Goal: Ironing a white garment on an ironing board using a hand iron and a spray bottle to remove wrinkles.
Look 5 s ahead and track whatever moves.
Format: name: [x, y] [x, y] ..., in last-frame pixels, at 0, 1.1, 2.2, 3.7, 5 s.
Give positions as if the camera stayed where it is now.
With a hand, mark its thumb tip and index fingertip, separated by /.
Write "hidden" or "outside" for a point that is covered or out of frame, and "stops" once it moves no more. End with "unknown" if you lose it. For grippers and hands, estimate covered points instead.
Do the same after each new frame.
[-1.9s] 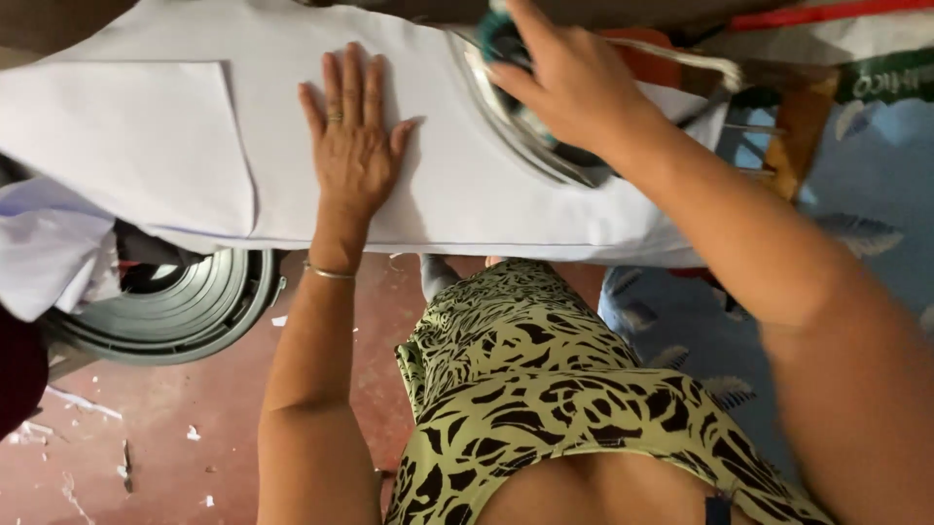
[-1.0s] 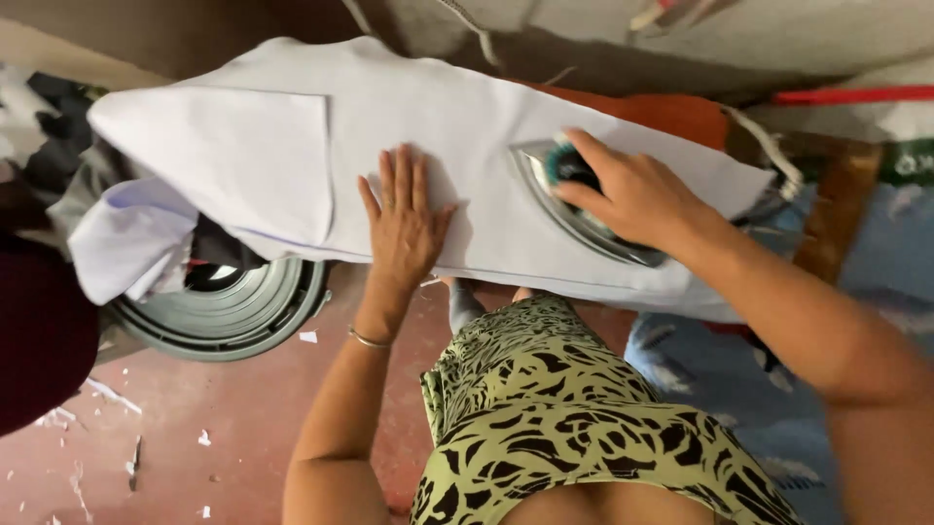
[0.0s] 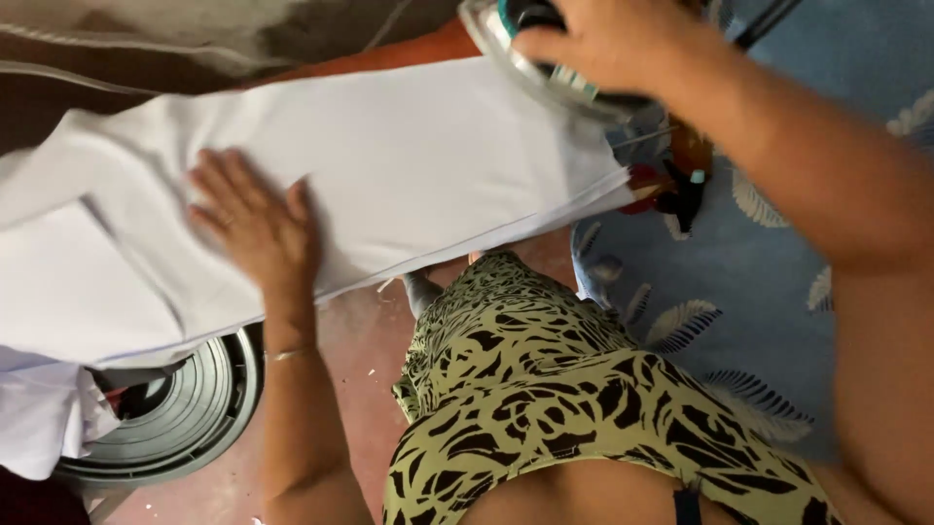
black and chrome iron with teal dial: [562, 61] [619, 76] [126, 248] [418, 136] [688, 147]
large white garment with pocket: [321, 197] [236, 240] [265, 266] [262, 218] [285, 189]
left hand: [296, 177]/[225, 151] [363, 165]/[356, 143] [180, 295]/[141, 286] [44, 289]/outside [414, 141]/[412, 140]
right hand: [517, 43]/[546, 18] [588, 35]/outside [71, 274]/[27, 224] [374, 130]/[355, 56] [693, 128]/[704, 50]

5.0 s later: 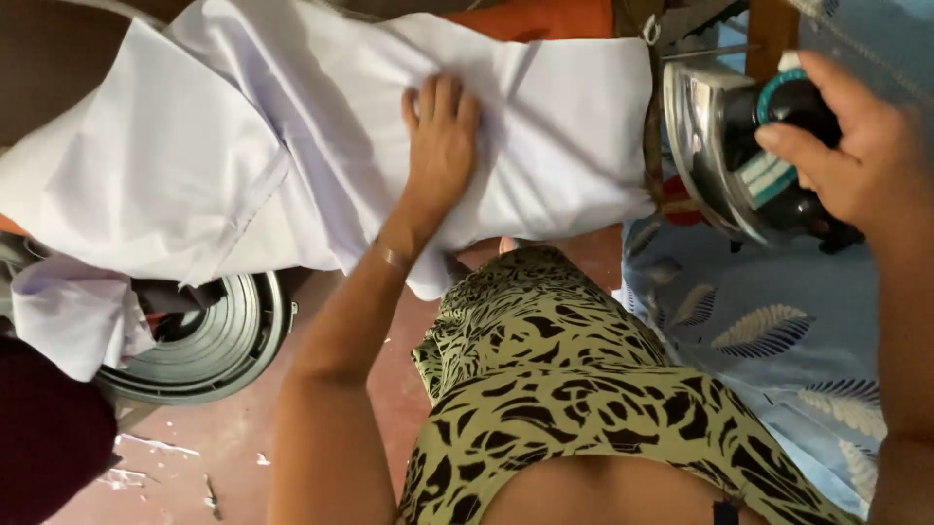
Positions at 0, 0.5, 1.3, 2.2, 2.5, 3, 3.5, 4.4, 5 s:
black and chrome iron with teal dial: [759, 157] [731, 205] [634, 232] [619, 174] [469, 203] [519, 145] [697, 161] [311, 188] [353, 231]
large white garment with pocket: [336, 146] [356, 123] [338, 148] [299, 155] [321, 150] stops
left hand: [469, 114]/[467, 113] [304, 117]/[230, 96] [52, 151]/[18, 178] [486, 229]/[495, 245] [292, 190]/[212, 174] [317, 174]/[291, 137] [514, 120]/[484, 57] [235, 231]/[173, 230] [176, 235]/[122, 232]
right hand: [769, 138]/[798, 53] [735, 188]/[741, 113] [636, 229]/[634, 155] [614, 153]/[616, 75] [441, 218]/[438, 145] [486, 110]/[494, 39] [677, 108]/[708, 51] [240, 177]/[234, 113] [316, 226]/[302, 160]

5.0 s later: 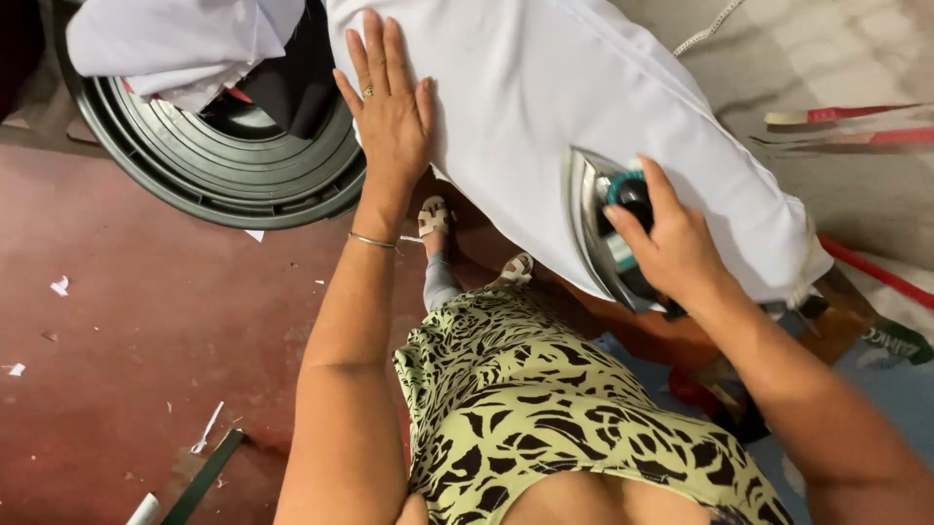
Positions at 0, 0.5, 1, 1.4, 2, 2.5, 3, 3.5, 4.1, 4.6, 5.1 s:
black and chrome iron with teal dial: [625, 236] [521, 138] [719, 294] [708, 300] [593, 131] [614, 181] [643, 226] [624, 146] [571, 117] [515, 145] [532, 146]
large white garment with pocket: [555, 131] [555, 131] [561, 140] [546, 127] [545, 131] [531, 130] [519, 127] [522, 130] [500, 118] [506, 119] [511, 115]
left hand: [426, 78]/[388, 26] [425, 65]/[417, 3] [604, 70]/[616, 50] [654, 49]/[668, 29] [379, 91]/[373, 99] [355, 127]/[349, 140] [321, 117]/[325, 128] [314, 109]/[315, 140] [319, 108]/[318, 134] [327, 111]/[322, 143] [328, 110]/[321, 145]
right hand: [613, 209]/[639, 155] [490, 89]/[520, 47] [714, 286]/[731, 235] [708, 295]/[722, 241] [575, 69]/[608, 19] [611, 152]/[640, 100] [640, 201]/[673, 153] [629, 85]/[660, 47] [557, 50]/outside [488, 98]/[518, 40] [504, 98]/[537, 37]

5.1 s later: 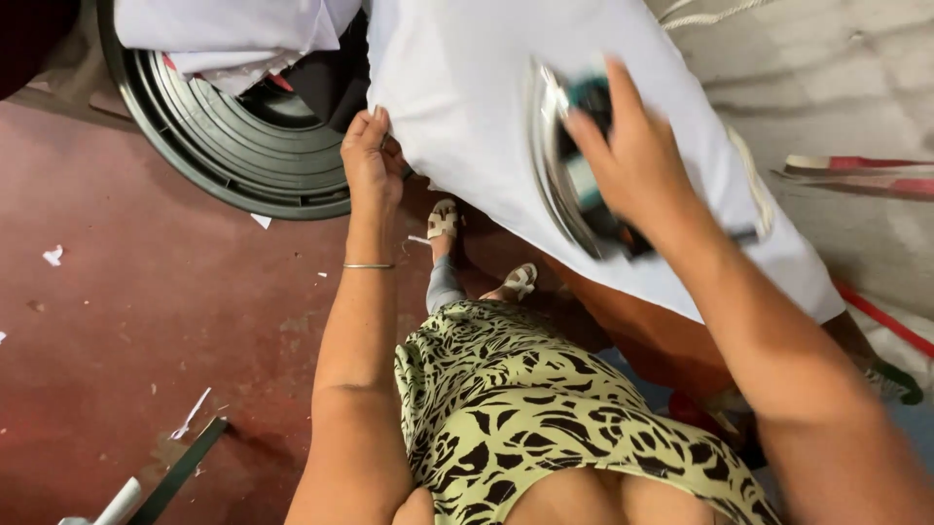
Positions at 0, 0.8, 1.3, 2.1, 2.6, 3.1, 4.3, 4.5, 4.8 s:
black and chrome iron with teal dial: [593, 165] [521, 46] [723, 307] [895, 418] [750, 318] [702, 237] [667, 132] [661, 117] [652, 92]
large white garment with pocket: [562, 131] [577, 150] [579, 116] [598, 161] [621, 197] [610, 199] stops
left hand: [382, 108]/[370, 141] [388, 113]/[394, 121] [614, 207]/[620, 187] [719, 309]/[726, 303] [629, 369]/[665, 378] [602, 109]/[580, 52] [515, 78]/[449, 25] stops
right hand: [575, 117]/[610, 60] outside [727, 266]/[738, 231] outside [759, 285]/[780, 229] [703, 195]/[732, 152] [666, 76]/[701, 29] [657, 55]/[693, 7] [647, 27]/outside

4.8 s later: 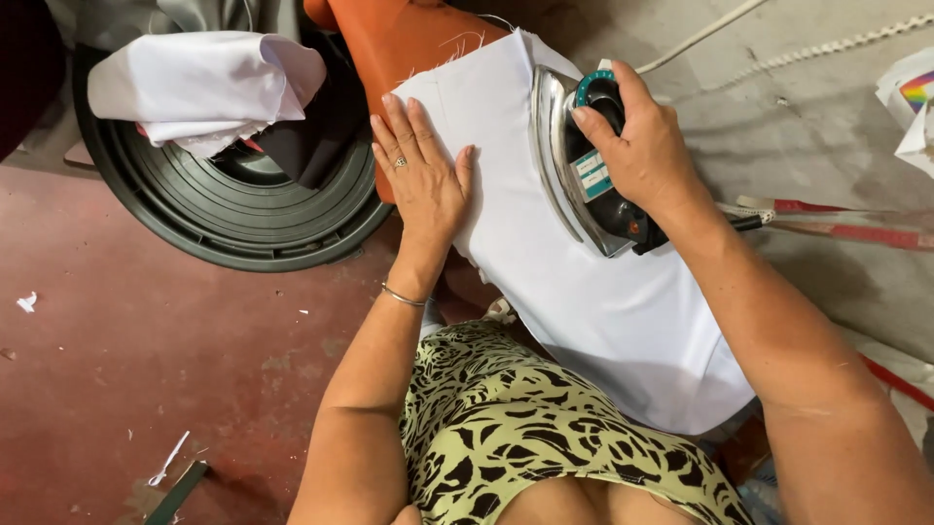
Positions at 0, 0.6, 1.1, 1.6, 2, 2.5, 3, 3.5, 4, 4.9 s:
black and chrome iron with teal dial: [595, 163] [567, 112] [569, 151] [656, 301] [630, 255] [563, 204] [510, 170] [573, 212] [507, 173] [524, 174]
large white garment with pocket: [569, 248] [569, 248] [566, 257] [585, 254] [571, 265] [560, 271] [545, 259] [545, 259] [545, 259] [558, 255]
left hand: [472, 146]/[410, 102] [470, 144]/[408, 102] [443, 142]/[380, 125] [399, 177]/[383, 175] [385, 193]/[381, 206] [471, 296]/[465, 273] [407, 255]/[408, 241] [515, 136]/[516, 93] [436, 145]/[399, 91] [417, 139]/[377, 100]
right hand: [585, 110]/[611, 64] [548, 41]/[554, 6] [540, 78]/[562, 35] [650, 263]/[680, 217] [613, 220]/[631, 167] [544, 180]/[554, 121] [482, 144]/[494, 86] [554, 183]/[571, 132] [478, 133]/[510, 78] [498, 134]/[528, 83]

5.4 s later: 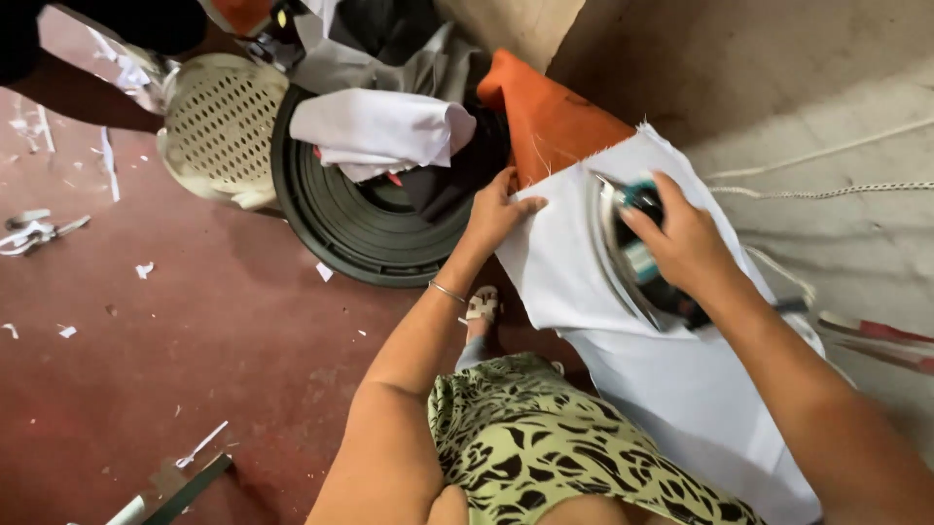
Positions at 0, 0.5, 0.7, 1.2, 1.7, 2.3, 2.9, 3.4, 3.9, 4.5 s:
black and chrome iron with teal dial: [645, 252] [623, 231] [601, 211] [713, 380] outside outside outside [816, 459] [758, 398] [756, 397]
large white garment with pocket: [649, 321] [639, 322] [646, 319] [712, 334] [639, 192] [688, 294] [709, 311] [691, 299] [691, 299] [678, 297]
left hand: [545, 201]/[517, 169] [550, 203]/[530, 182] [538, 203]/[524, 181] [540, 192]/[548, 174] [491, 99]/[508, 89] [694, 464]/[702, 472] [717, 394]/[727, 398] [684, 424]/[716, 387] [652, 380]/[677, 353] [603, 350]/[586, 307]
right hand: [624, 211]/[647, 174] [602, 191]/[633, 159] [591, 164]/[605, 127] [710, 339]/[721, 312] outside outside/[893, 513] outside/[834, 488] [809, 465]/[817, 415] [732, 411]/[737, 364] [729, 401]/[739, 355]

